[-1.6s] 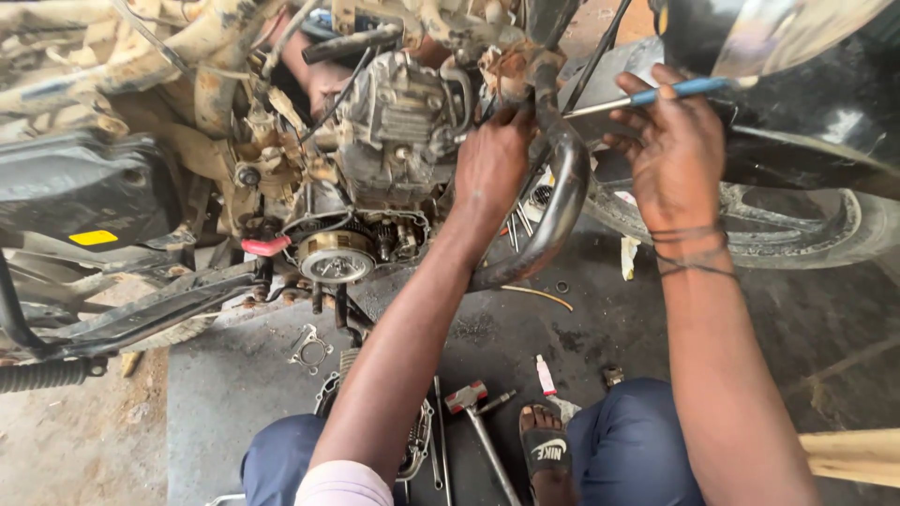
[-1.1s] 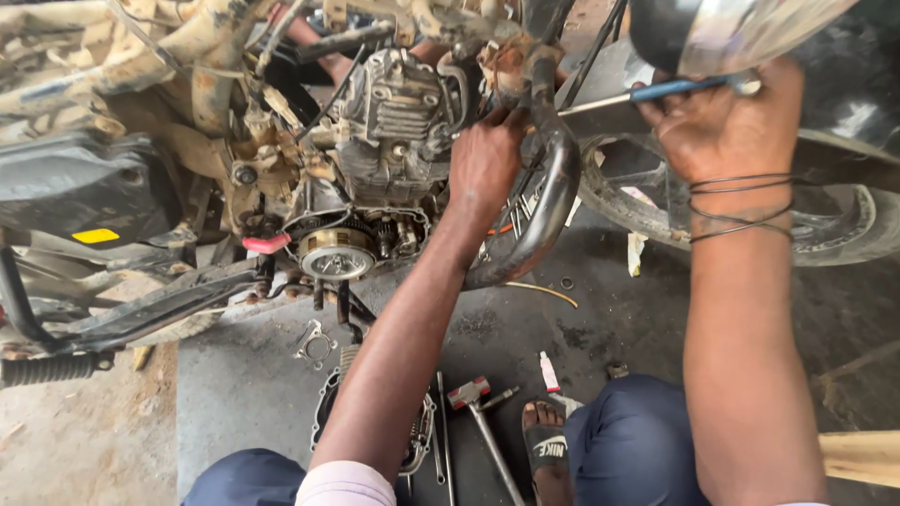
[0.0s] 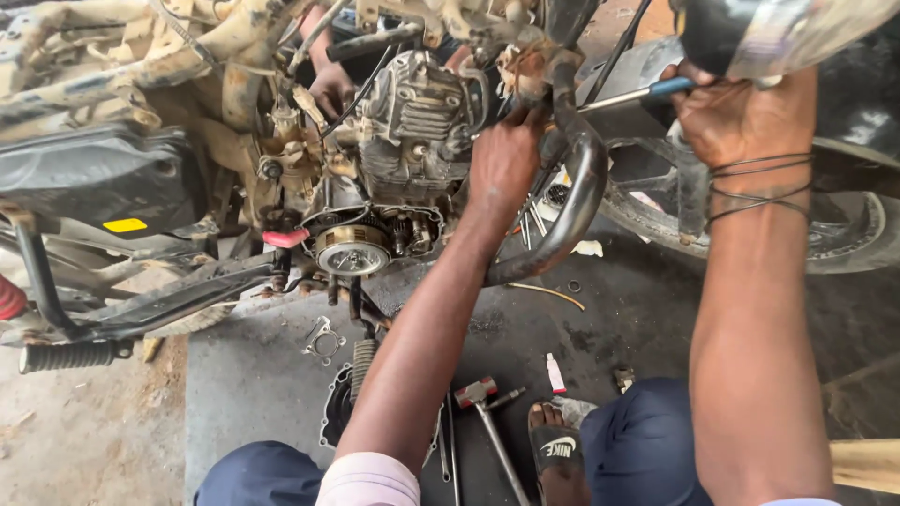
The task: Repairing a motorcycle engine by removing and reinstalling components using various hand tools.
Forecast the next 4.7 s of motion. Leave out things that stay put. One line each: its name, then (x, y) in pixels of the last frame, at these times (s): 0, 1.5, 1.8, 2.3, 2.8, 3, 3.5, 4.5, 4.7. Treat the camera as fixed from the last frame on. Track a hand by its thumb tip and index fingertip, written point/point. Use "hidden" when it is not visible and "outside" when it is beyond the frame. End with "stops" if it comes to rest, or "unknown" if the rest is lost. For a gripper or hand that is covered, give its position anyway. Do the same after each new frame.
blue T-handle socket wrench: (647, 91) (620, 100) (616, 95) (624, 96) (656, 105) (650, 104) (655, 112) (539, 120) hidden
left hand: (521, 128)/(545, 99) (801, 64)/(786, 61) (803, 77)/(786, 60) (788, 104)/(784, 66) (700, 163)/(701, 82) (634, 117)/(655, 81) (632, 123)/(659, 91) (626, 136)/(639, 108) (632, 165)/(642, 139)
right hand: (783, 17)/(745, 29) (775, 55)/(741, 60) (791, 51)/(745, 68) (776, 63)/(748, 100) (762, 76)/(747, 74) (728, 83)/(719, 77) (729, 106)/(735, 79) unknown

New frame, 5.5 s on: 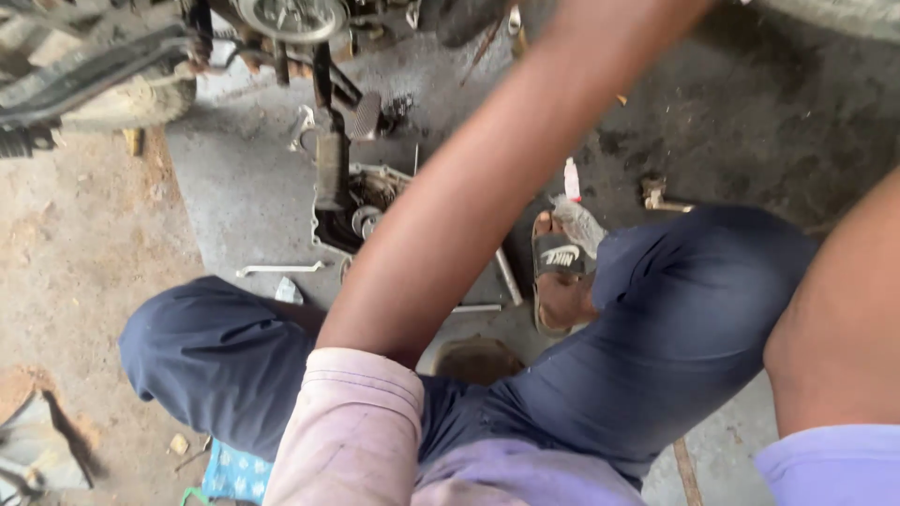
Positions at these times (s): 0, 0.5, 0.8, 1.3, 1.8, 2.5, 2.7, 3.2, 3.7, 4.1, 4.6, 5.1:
small steel spanner: (462, 231) (462, 231) (444, 232) (530, 105) outside hidden hidden hidden hidden hidden outside hidden
left hand: (733, 1)/outside (482, 286)/(465, 280) (452, 255)/(446, 260) (534, 136)/(530, 136) outside outside outside outside outside outside outside outside
right hand: (632, 139)/(619, 154) (645, 269)/(635, 283) (798, 313)/(780, 326) unknown

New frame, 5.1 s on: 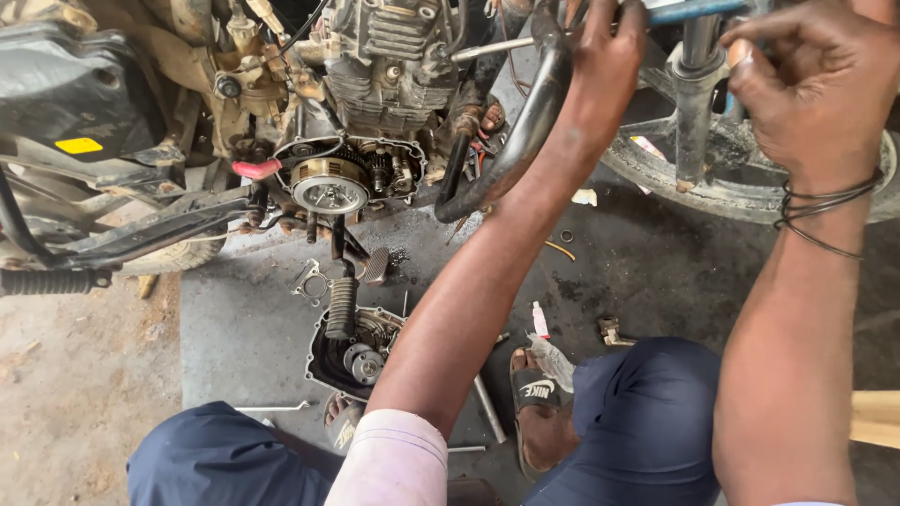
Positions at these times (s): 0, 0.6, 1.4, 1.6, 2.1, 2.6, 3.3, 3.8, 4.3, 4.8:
blue T-handle socket wrench: (607, 25) (633, 45) (618, 45) (619, 48) (617, 50) (611, 43) (625, 34) (607, 31) (604, 31) (596, 38)
small steel spanner: hidden hidden hidden hidden (894, 90) (874, 87) outside (887, 74) (874, 72) (880, 76)
left hand: (620, 28)/(636, 3) (647, 52)/(652, 39) (624, 50)/(629, 37) (620, 63)/(628, 47) (611, 71)/(624, 46) (629, 48)/(641, 19) (633, 49)/(635, 30) (615, 41)/(623, 22) (602, 61)/(617, 32) (597, 56)/(607, 38)
right hand: (738, 48)/(743, 49) (754, 54)/(745, 38) (758, 42)/(747, 20) (733, 60)/(724, 49) (730, 31)/(731, 42) (739, 37)/(742, 42) (740, 33)/(725, 24) (795, 28)/(766, 16) (746, 47)/(723, 48) (763, 52)/(727, 55)

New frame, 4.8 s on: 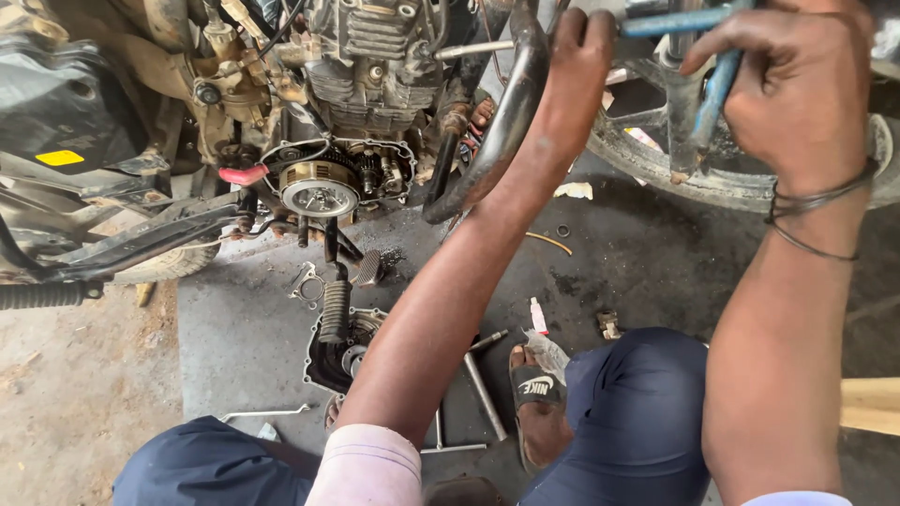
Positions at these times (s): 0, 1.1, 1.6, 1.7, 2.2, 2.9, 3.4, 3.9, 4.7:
blue T-handle socket wrench: (591, 32) (608, 47) (614, 37) (611, 34) (607, 45) (613, 44) (605, 47) (603, 52) (612, 46)
left hand: (592, 50)/(602, 33) (582, 63)/(593, 40) (581, 63)/(596, 30) (582, 53)/(594, 23) (579, 60)/(596, 31) (577, 64)/(591, 45) (567, 72)/(589, 43) stops
right hand: (762, 44)/(725, 48) (815, 14)/outside (772, 31)/(739, 32) (750, 38)/(723, 60) (800, 22)/(759, 74) (836, 24)/(770, 86) (852, 24)/(807, 36) (828, 17)/(788, 40) (756, 63)/(745, 79)

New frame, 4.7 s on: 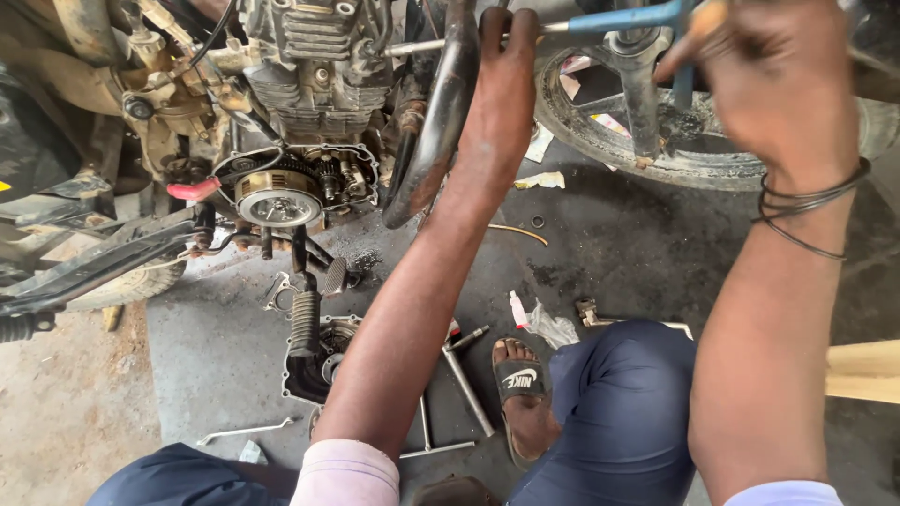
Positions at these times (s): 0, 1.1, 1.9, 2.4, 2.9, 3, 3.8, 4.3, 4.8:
blue T-handle socket wrench: (551, 28) (567, 26) (565, 30) (553, 112) (496, 309) (482, 326) (472, 410) (449, 425) (449, 425)
left hand: (510, 64)/(525, 31) (516, 63)/(527, 30) (516, 67)/(523, 37) (520, 116)/(533, 90) (479, 296)/(483, 294) (468, 314)/(472, 311) (490, 412)/(489, 414) (490, 371)/(493, 340) (472, 314)/(492, 323)
right hand: (694, 34)/(686, 52) outside (734, 10)/(710, 0) outside/(703, 8) (520, 141)/(519, 126) (486, 149)/(486, 135) (410, 50)/(426, 50) (449, 157)/(445, 157) (470, 212)/(468, 215)

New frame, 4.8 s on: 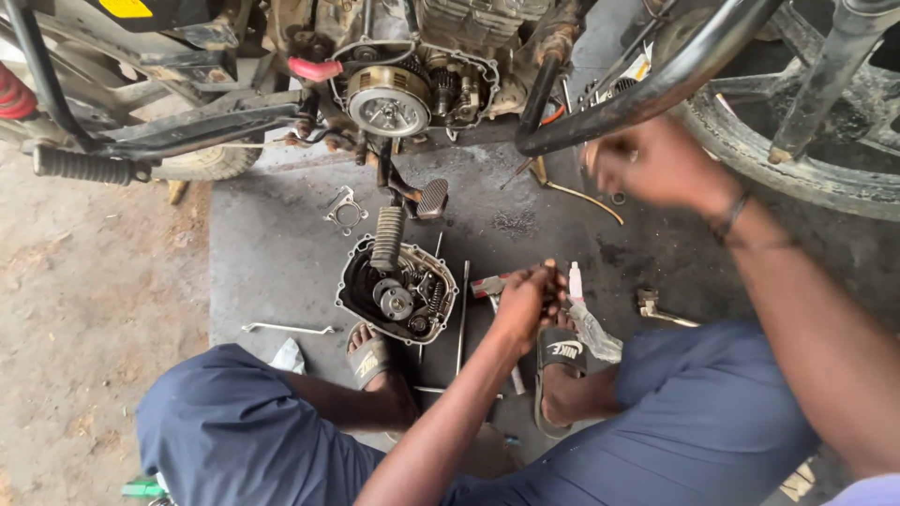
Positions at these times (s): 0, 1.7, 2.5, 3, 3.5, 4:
pale grey-blue plastic bag: (287, 358) (287, 358) (296, 394) (243, 419) (267, 400) (298, 376)
left hand: (545, 267)/(562, 281) outside/(160, 498) (296, 393)/(289, 377) (263, 405)/(275, 406) outside/(281, 483) (338, 293)/(326, 262)

